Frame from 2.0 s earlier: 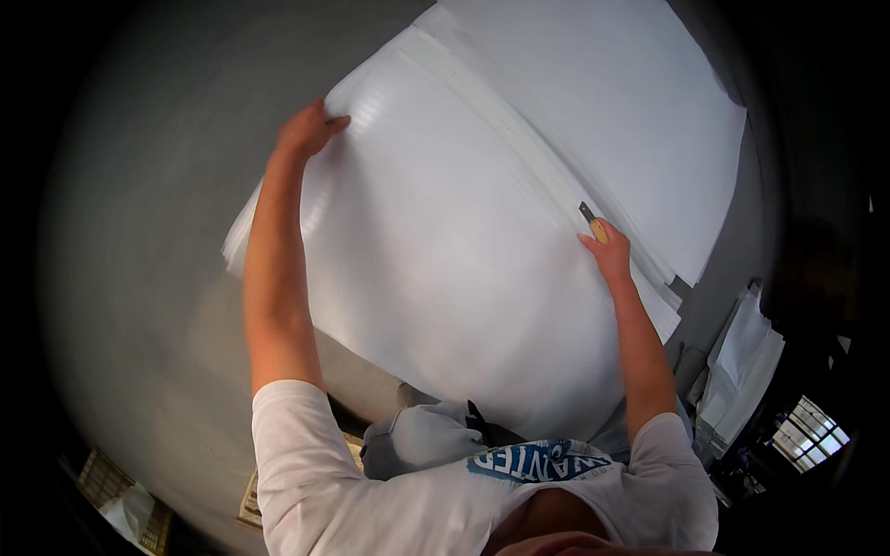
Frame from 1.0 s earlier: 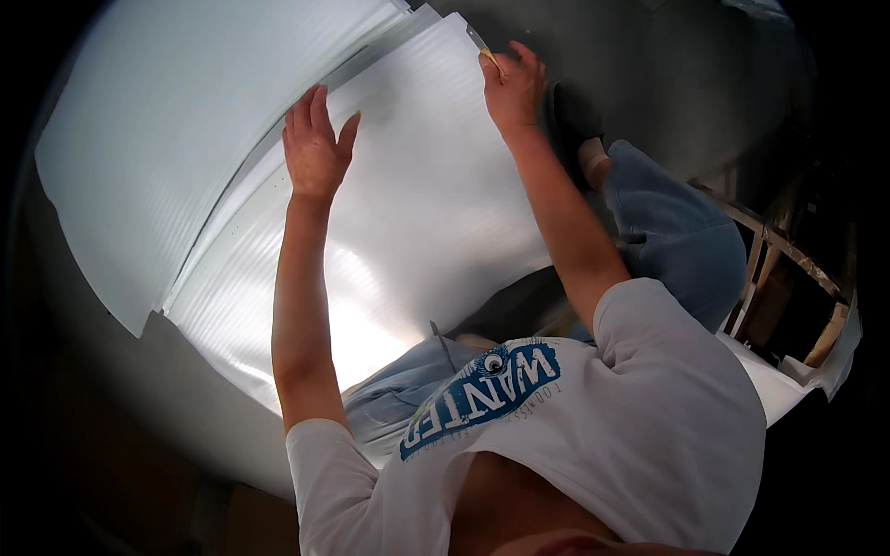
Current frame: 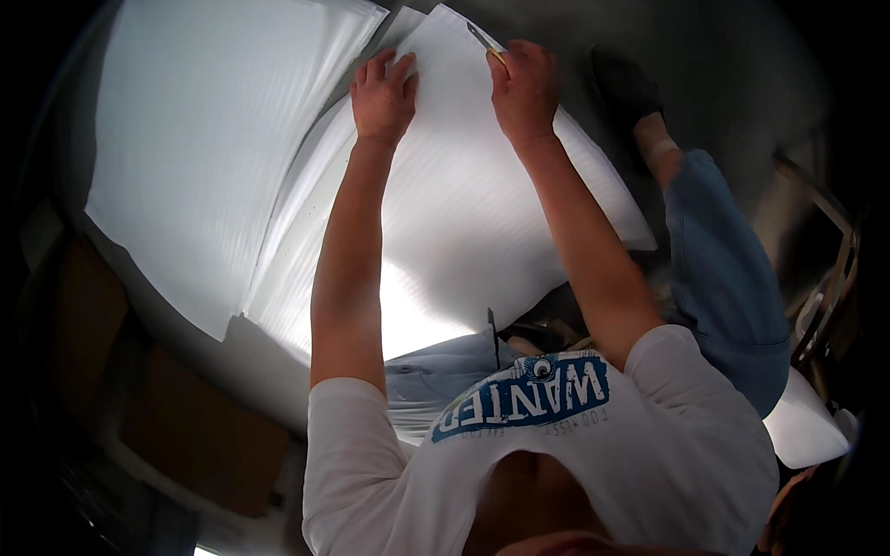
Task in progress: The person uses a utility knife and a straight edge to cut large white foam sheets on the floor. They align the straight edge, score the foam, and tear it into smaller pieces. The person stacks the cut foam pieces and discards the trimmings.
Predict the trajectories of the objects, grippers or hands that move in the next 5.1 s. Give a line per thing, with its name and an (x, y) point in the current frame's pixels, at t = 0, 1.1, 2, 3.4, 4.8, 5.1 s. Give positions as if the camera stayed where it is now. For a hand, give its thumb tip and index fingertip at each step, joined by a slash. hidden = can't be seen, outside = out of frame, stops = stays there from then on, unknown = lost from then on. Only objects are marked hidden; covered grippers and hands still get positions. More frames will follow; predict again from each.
utility knife with yellow handle: (491, 49) hidden hidden (464, 17) hidden hidden
left hand: (410, 76)/(407, 58) (372, 39)/(370, 16) (436, 63)/(427, 40) (448, 58)/(440, 45) (454, 55)/(464, 33) (453, 54)/(462, 33)
right hand: (488, 60)/(499, 62) (440, 29)/(443, 22) (443, 43)/(450, 42) (469, 33)/(470, 27) (487, 74)/(492, 75) (508, 92)/(514, 96)

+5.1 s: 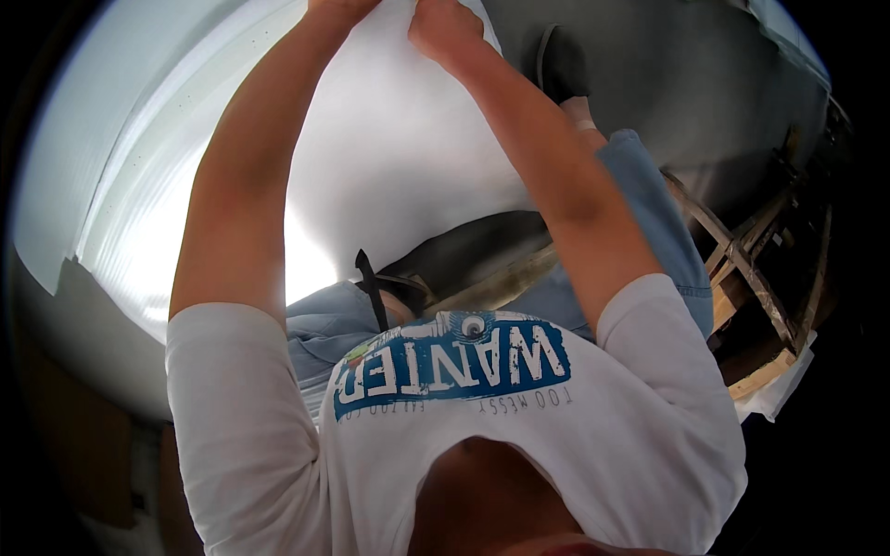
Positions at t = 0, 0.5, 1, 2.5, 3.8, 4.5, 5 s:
utility knife with yellow handle: hidden (434, 27) (460, 111) (488, 197) hidden hidden (477, 41)
bunch of white foam trimmings: hidden hidden (491, 107) (491, 107) (467, 55) (498, 97) (510, 93)
left hand: outside (416, 10)/outside (414, 20)/(437, 0) (466, 151)/(482, 131) (521, 150)/(475, 153) (493, 99)/(474, 118) (490, 121)/(471, 119)
right hand: (423, 18)/(427, 24) (448, 59)/(451, 57) (462, 128)/(471, 133) (496, 219)/(497, 218) outside (546, 107)/(544, 112) (473, 27)/(470, 28)

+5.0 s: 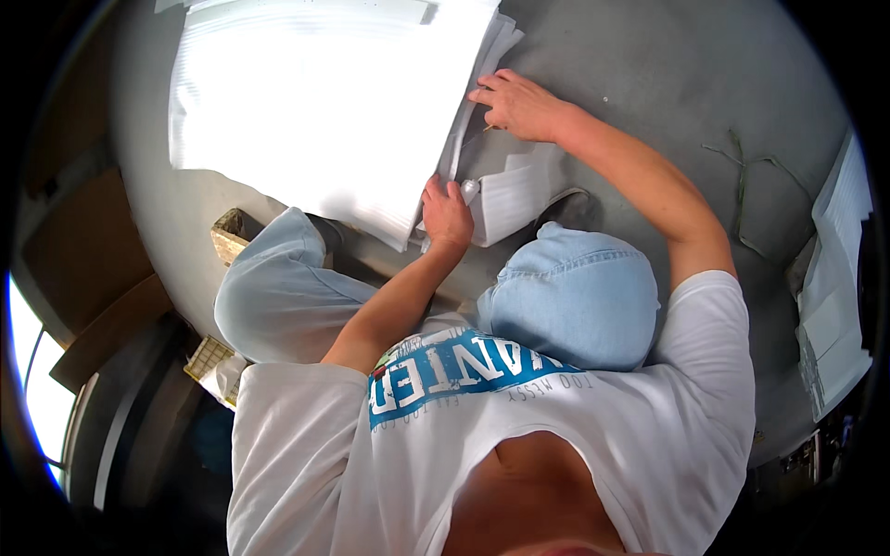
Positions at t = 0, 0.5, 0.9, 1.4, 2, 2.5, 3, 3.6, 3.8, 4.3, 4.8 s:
utility knife with yellow handle: (488, 128) (540, 128) (433, 172) hidden hidden hidden hidden (506, 58) (520, 39) outside (327, 62)
bunch of white foam trimmings: (503, 195) (523, 205) (494, 226) (521, 200) (514, 199) (502, 194) (498, 189) (500, 189) (515, 177) (466, 221) (306, 148)
left hand: (462, 196)/(449, 182) (488, 207)/(490, 194) (469, 238)/(430, 215) (480, 218)/(455, 206) (466, 215)/(451, 206) (446, 214)/(431, 212) (442, 223)/(428, 214) (533, 210)/(529, 203) (562, 223)/(570, 217) (469, 203)/(471, 179) (211, 109)/(220, 105)
right hand: (495, 116)/(494, 116) (555, 130)/(555, 129) (452, 158)/(448, 155) (437, 198)/(440, 194) (451, 168)/(453, 165) (452, 143)/(452, 142) outside (542, 48)/(539, 47) (522, 12)/(519, 11) outside (324, 81)/(316, 111)

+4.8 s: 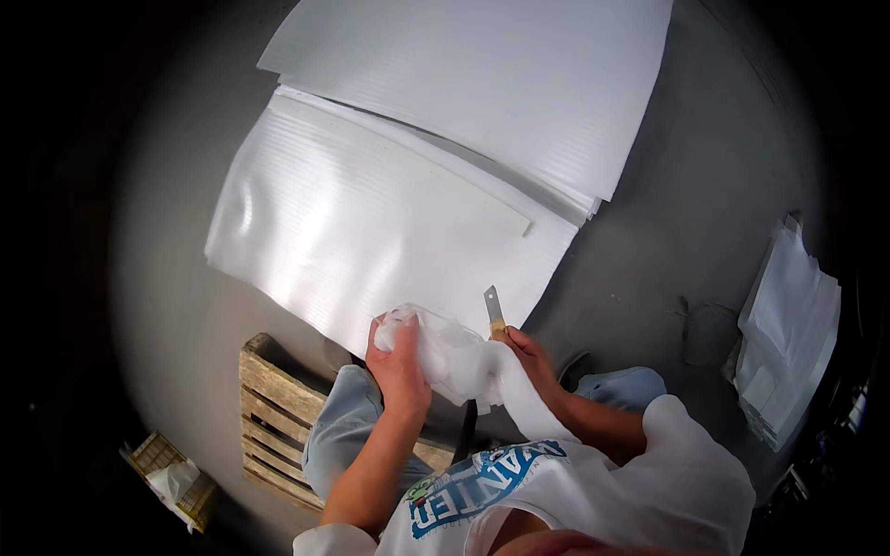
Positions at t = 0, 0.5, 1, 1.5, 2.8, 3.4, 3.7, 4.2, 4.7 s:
utility knife with yellow handle: (496, 321) (516, 343) (512, 382) (497, 188) hidden (51, 341) hidden hidden hidden
long white straight edge: (410, 164) (410, 164) (410, 164) (422, 160) (291, 309) (87, 335) (98, 369) (132, 456) (176, 514)
bunch of white foam trimmings: (452, 354) (494, 405) (489, 430) (462, 450) (254, 515) (188, 508) (138, 472) (149, 497) outside
left hand: (413, 319)/(406, 311) (505, 394)/(501, 371) (503, 417)/(504, 412) (470, 440)/(478, 423) (241, 512)/(249, 494) (186, 516)/(198, 508) (138, 480)/(146, 473) (142, 497)/(151, 492) (175, 524)/(181, 519)
right hand: (497, 333)/(487, 347) (510, 358)/(504, 371) (516, 389)/(518, 388) (494, 215)/(505, 193) (519, 446)/(545, 420) (64, 361)/(62, 347) (56, 376)/(54, 365) (91, 450)/(88, 442) (140, 509)/(137, 503)

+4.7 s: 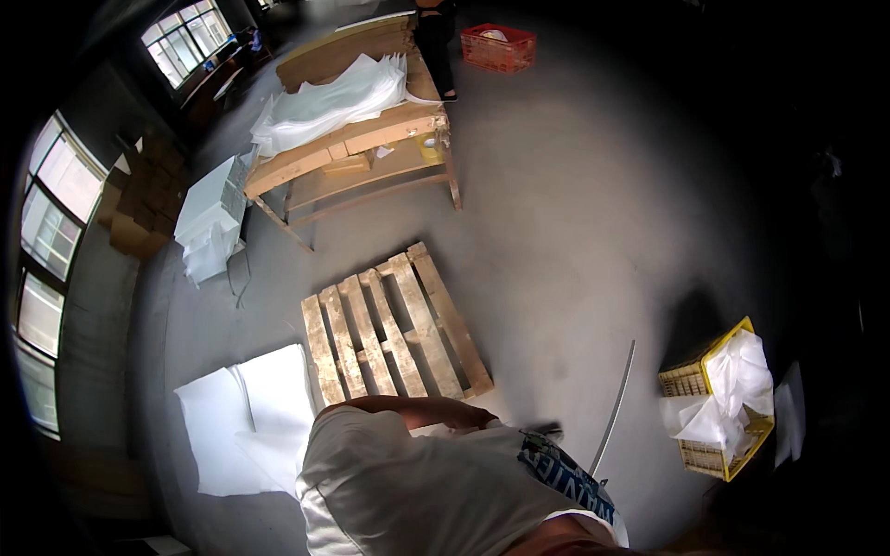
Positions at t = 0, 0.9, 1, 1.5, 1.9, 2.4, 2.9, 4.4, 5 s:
utility knife with yellow handle: hidden (743, 310) (751, 294) (773, 258) (794, 260) (800, 274) hidden (839, 275) (834, 271)
long white straight edge: (616, 410) (724, 276) (736, 264) (771, 238) (793, 252) (805, 264) (828, 301) (848, 287) (846, 299)
bunch of white foam trimmings: (514, 361) (650, 201) (687, 178) (723, 178) (764, 181) (825, 227) hidden hidden hidden
left hand: (499, 427)/(505, 421) (649, 200)/(646, 203) (688, 175)/(690, 180) (725, 175)/(723, 182) (763, 179)/(764, 180) (825, 226)/(825, 225) unknown
right hand: (597, 473)/(590, 481) (740, 314)/(736, 322) (749, 294)/(745, 302) (771, 253)/(768, 259) (790, 252)/(789, 258) (799, 269)/(796, 273) (822, 293)/(820, 297) (840, 268)/(836, 269) (834, 268)/(833, 269)

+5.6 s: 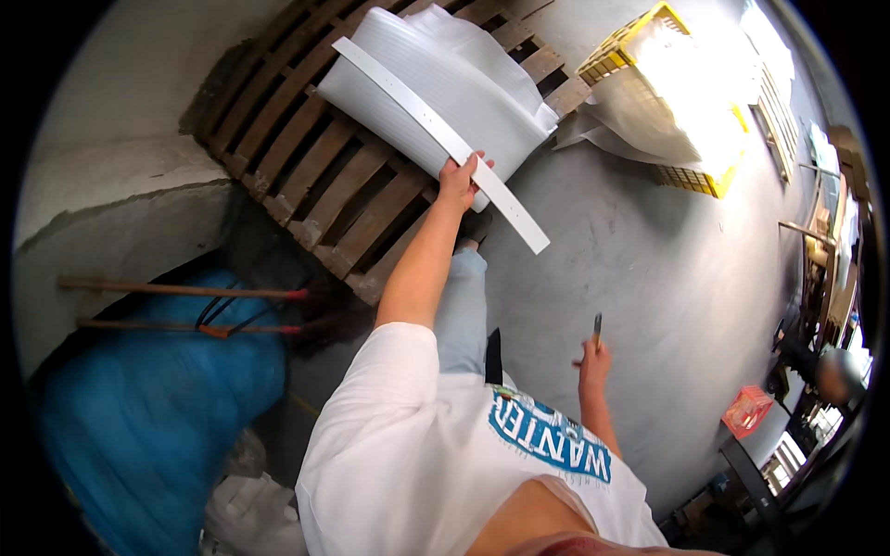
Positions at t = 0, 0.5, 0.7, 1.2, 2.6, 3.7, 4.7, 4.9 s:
utility knife with yellow handle: (597, 335) (567, 363) (599, 356) (699, 351) (804, 186) hidden hidden hidden
long white straight edge: (445, 138) (442, 141) (463, 168) (721, 259) (804, 167) hidden hidden hidden
left hand: (474, 155)/(475, 151) (461, 146)/(456, 145) (488, 190)/(493, 188) (711, 302)/(706, 303) (754, 117)/(748, 119) outside unknown
right hand: (588, 339)/(584, 344) (559, 366)/(554, 374) (593, 357)/(586, 366) (700, 353)/(689, 361) (803, 183)/(802, 187) unknown

